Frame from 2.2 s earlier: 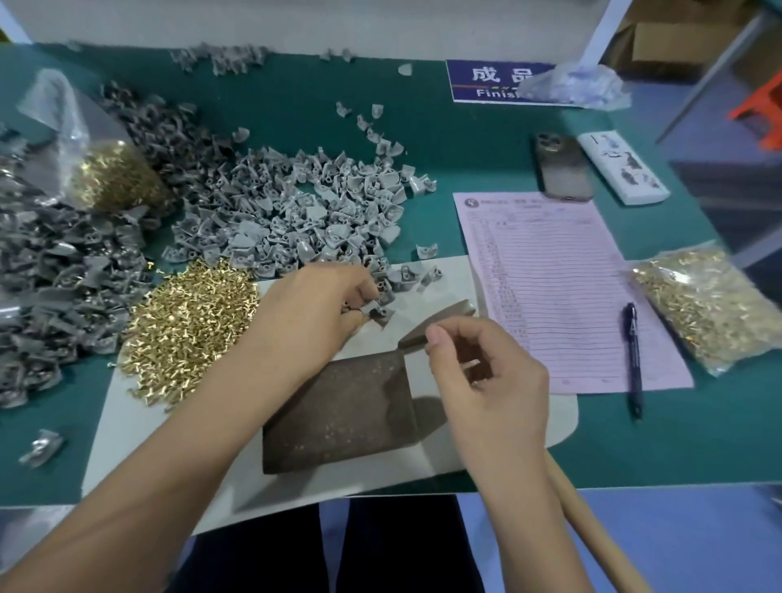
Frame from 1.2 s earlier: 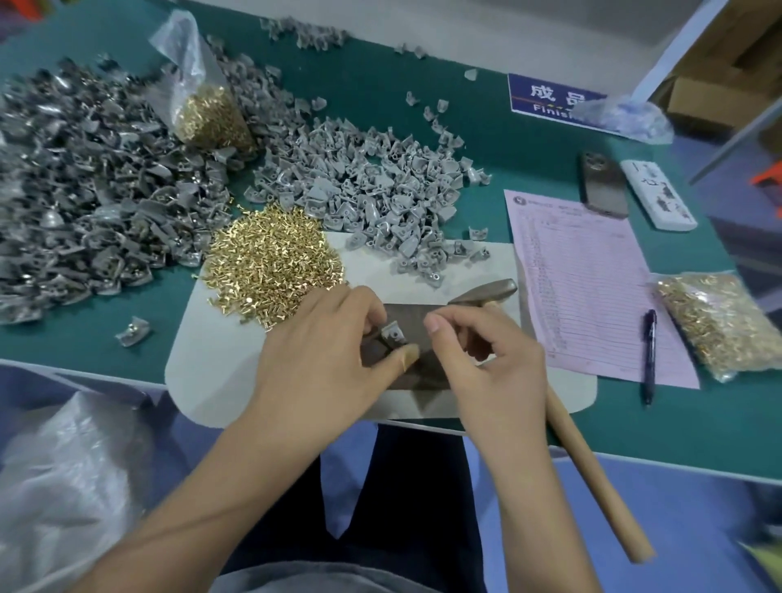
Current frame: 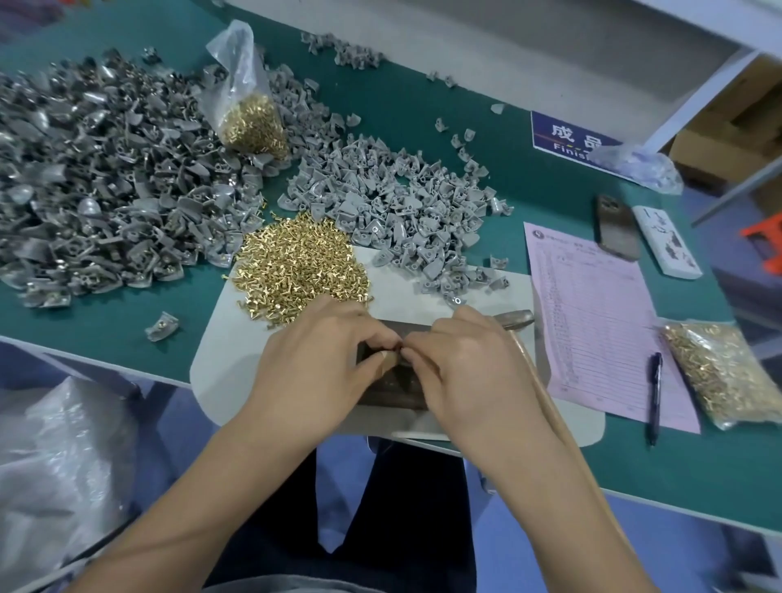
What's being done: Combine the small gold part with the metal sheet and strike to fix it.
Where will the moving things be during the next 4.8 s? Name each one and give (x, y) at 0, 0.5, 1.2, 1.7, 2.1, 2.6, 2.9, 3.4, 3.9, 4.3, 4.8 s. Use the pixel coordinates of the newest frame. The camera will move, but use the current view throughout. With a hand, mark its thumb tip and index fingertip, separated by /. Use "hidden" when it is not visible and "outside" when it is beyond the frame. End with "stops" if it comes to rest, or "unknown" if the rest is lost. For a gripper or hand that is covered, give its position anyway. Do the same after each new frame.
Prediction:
hammer with wooden handle: (567, 443) (567, 443) (582, 456) (569, 447) (572, 443) (572, 444) (572, 446) (583, 457) (587, 450) stops
small grey metal piece: (398, 350) (402, 353) (407, 356) (404, 357) (409, 356) (406, 358) (409, 358) (406, 357) (224, 357) (180, 318) hidden
left hand: (394, 351)/(398, 342) (404, 351)/(400, 341) (405, 355)/(399, 348) (403, 358)/(396, 348) (401, 360)/(399, 348) (399, 352)/(398, 346) (403, 350)/(400, 343) (397, 354)/(397, 351) (208, 373)/(208, 357) (166, 333)/(160, 312) (222, 281)/(222, 265)
right hand: (410, 354)/(415, 366) (414, 352)/(403, 361) (514, 345)/(519, 344) (474, 351)/(454, 347) (490, 344)/(478, 320) (467, 353)/(458, 328) (478, 355)/(470, 339) (477, 332)/(482, 314) (231, 353)/(230, 352) (178, 309)/(177, 308) (273, 281)/(264, 281)

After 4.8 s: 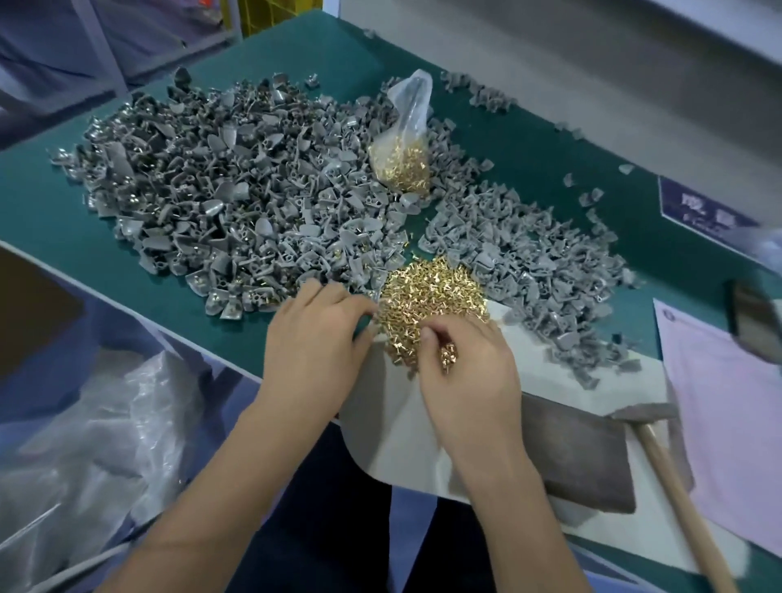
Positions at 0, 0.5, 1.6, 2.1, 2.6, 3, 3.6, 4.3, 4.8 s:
hammer with wooden handle: (696, 532) (696, 532) (696, 532) (696, 532) (696, 532) (696, 532) (696, 532) (738, 591) outside
small grey metal piece: hidden hidden hidden (580, 361) (583, 444) (561, 444) (567, 447) stops
left hand: (377, 322)/(377, 305) (370, 310)/(369, 309) (605, 379)/(612, 365) (590, 382)/(603, 371) (571, 449)/(579, 440) (558, 449)/(560, 439) (572, 450)/(559, 438) (571, 447)/(563, 436) (564, 446)/(560, 434)
right hand: (431, 333)/(420, 330) (436, 339)/(425, 335) (691, 410)/(682, 416) (686, 418)/(680, 423) (616, 436)/(615, 438) (566, 443)/(567, 443) (567, 436)/(563, 445) (636, 429)/(651, 412) (725, 468)/(672, 471)

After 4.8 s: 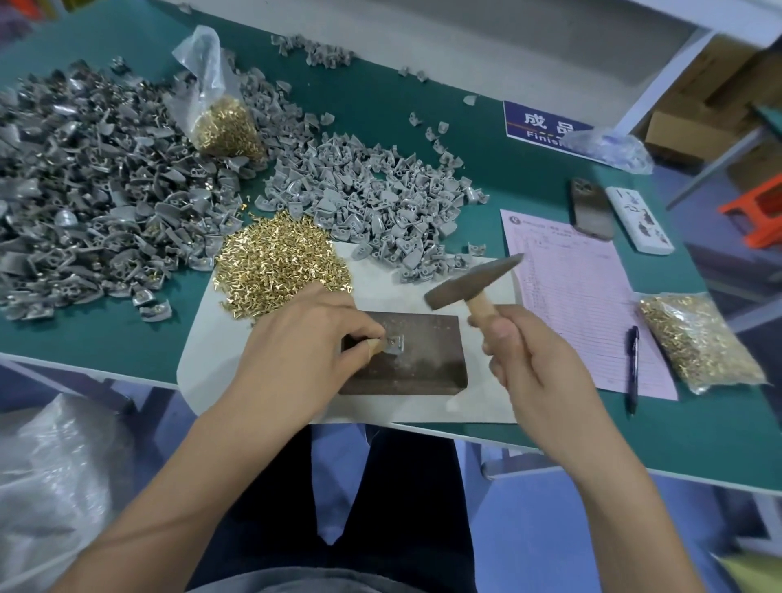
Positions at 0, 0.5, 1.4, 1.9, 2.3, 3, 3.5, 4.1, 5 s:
hammer with wooden handle: (568, 410) (551, 419) (534, 426) (570, 421) (545, 405) stops
small grey metal piece: (393, 345) (393, 346) (386, 346) (392, 344) (296, 320) (159, 303) hidden hidden hidden
left hand: (386, 344)/(384, 335) (386, 342)/(384, 337) (382, 343)/(382, 334) (384, 344)/(383, 338) (286, 333)/(286, 318) (145, 316)/(145, 309) (176, 306)/(170, 306) (404, 277)/(396, 269) (386, 312)/(409, 311)
right hand: (500, 317)/(475, 336) (493, 322)/(477, 304) (446, 344)/(442, 317) (511, 344)/(498, 307) (303, 320)/(294, 305) (189, 293)/(190, 279) (226, 289)/(224, 292) (434, 283)/(430, 283) (446, 320)/(444, 321)

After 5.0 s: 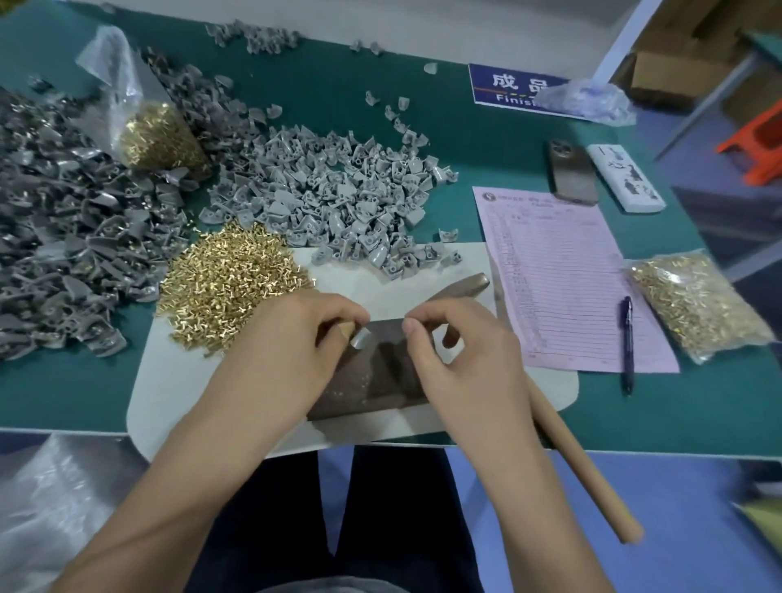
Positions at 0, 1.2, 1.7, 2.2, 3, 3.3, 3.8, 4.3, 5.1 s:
hammer with wooden handle: (541, 410) (541, 410) (541, 410) (541, 410) (541, 410) (541, 410) (582, 380) (545, 404) (528, 415)
small grey metal piece: (360, 339) hidden (353, 372) (340, 371) (336, 368) (344, 369) (354, 364) stops
left hand: (346, 323)/(371, 320) (340, 387)/(360, 378) (367, 373)/(365, 367) (330, 374)/(335, 357) (330, 369)/(335, 360) (334, 367)/(334, 359) (346, 363)/(345, 356) (343, 362)/(343, 357) (337, 363)/(344, 349)
right hand: (412, 326)/(409, 326) (406, 341)/(401, 343) (405, 348)/(399, 350) (355, 363)/(347, 364) (348, 367)/(356, 375) (375, 340)/(370, 339) (490, 291)/(490, 295) (469, 328)/(472, 313) (373, 351)/(357, 342)

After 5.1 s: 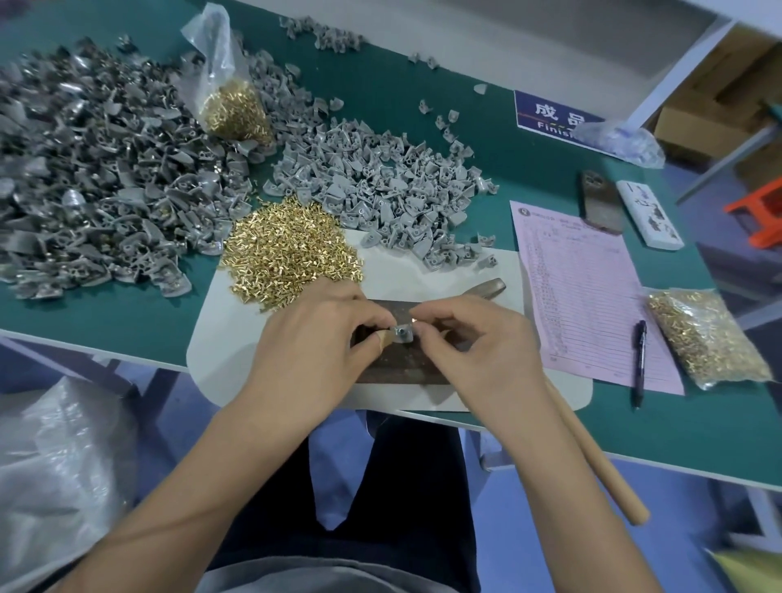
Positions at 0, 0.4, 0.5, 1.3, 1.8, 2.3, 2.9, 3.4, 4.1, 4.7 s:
hammer with wooden handle: (556, 399) (556, 399) (556, 399) (556, 399) (559, 409) (573, 397) (559, 419) (559, 429) (568, 412) (542, 383)
small grey metal piece: (402, 334) (395, 332) (395, 331) (399, 334) (403, 333) (408, 330) (408, 330) (407, 333) (418, 320) (236, 314)
small gold rivet: (413, 322) (408, 324) (407, 325) (398, 329) (405, 330) (411, 328) (409, 329) (408, 331) (417, 319) hidden
left hand: (386, 332)/(394, 320) (387, 332)/(395, 321) (389, 331)/(395, 323) (392, 331)/(395, 322) (396, 330)/(396, 327) (403, 329)/(399, 323) (403, 330)/(400, 326) (401, 329)/(401, 325) (405, 322)/(409, 325) (225, 317)/(224, 310)
right hand: (420, 326)/(410, 314) (407, 327)/(404, 327) (406, 327)/(403, 327) (410, 331)/(402, 333) (492, 308)/(508, 303) (482, 310)/(473, 312) (472, 317)/(465, 295) (456, 325)/(448, 318) (509, 315)/(504, 306) (234, 297)/(230, 300)

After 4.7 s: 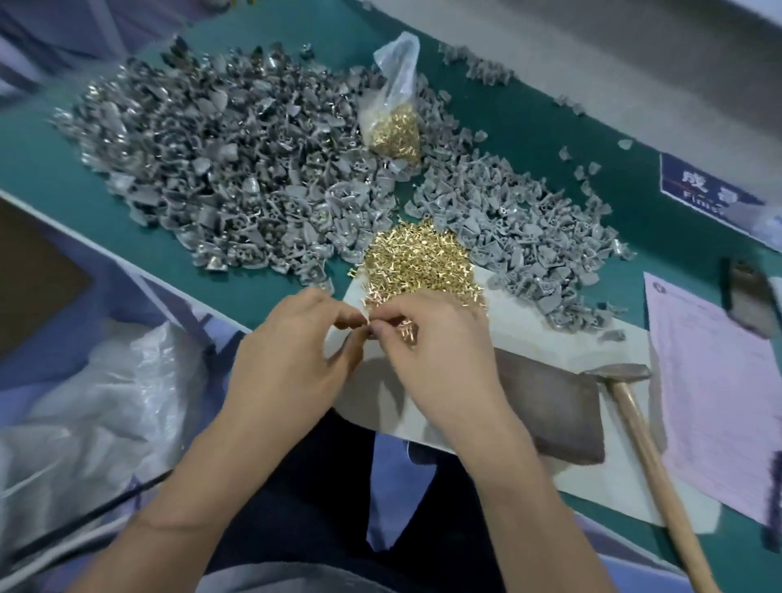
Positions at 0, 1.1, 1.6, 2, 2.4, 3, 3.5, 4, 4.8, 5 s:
small grey metal piece: (369, 329) (329, 286) stops
small grey metal piece: hidden hidden hidden hidden hidden (555, 305) (568, 380) (533, 391) stops
left hand: (364, 331)/(362, 323) (306, 292)/(299, 285) (336, 311)/(339, 301) (433, 330)/(439, 322) (551, 320)/(555, 310) (554, 311)/(569, 304) (554, 383)/(568, 373) (531, 397)/(539, 382) stops
right hand: (375, 315)/(370, 315) (349, 259)/(349, 264) (412, 271)/(406, 275) (523, 331)/(519, 320) (614, 359)/(600, 349) (652, 367)/(649, 360) (615, 383)/(621, 376) (541, 392)/(538, 393) stops

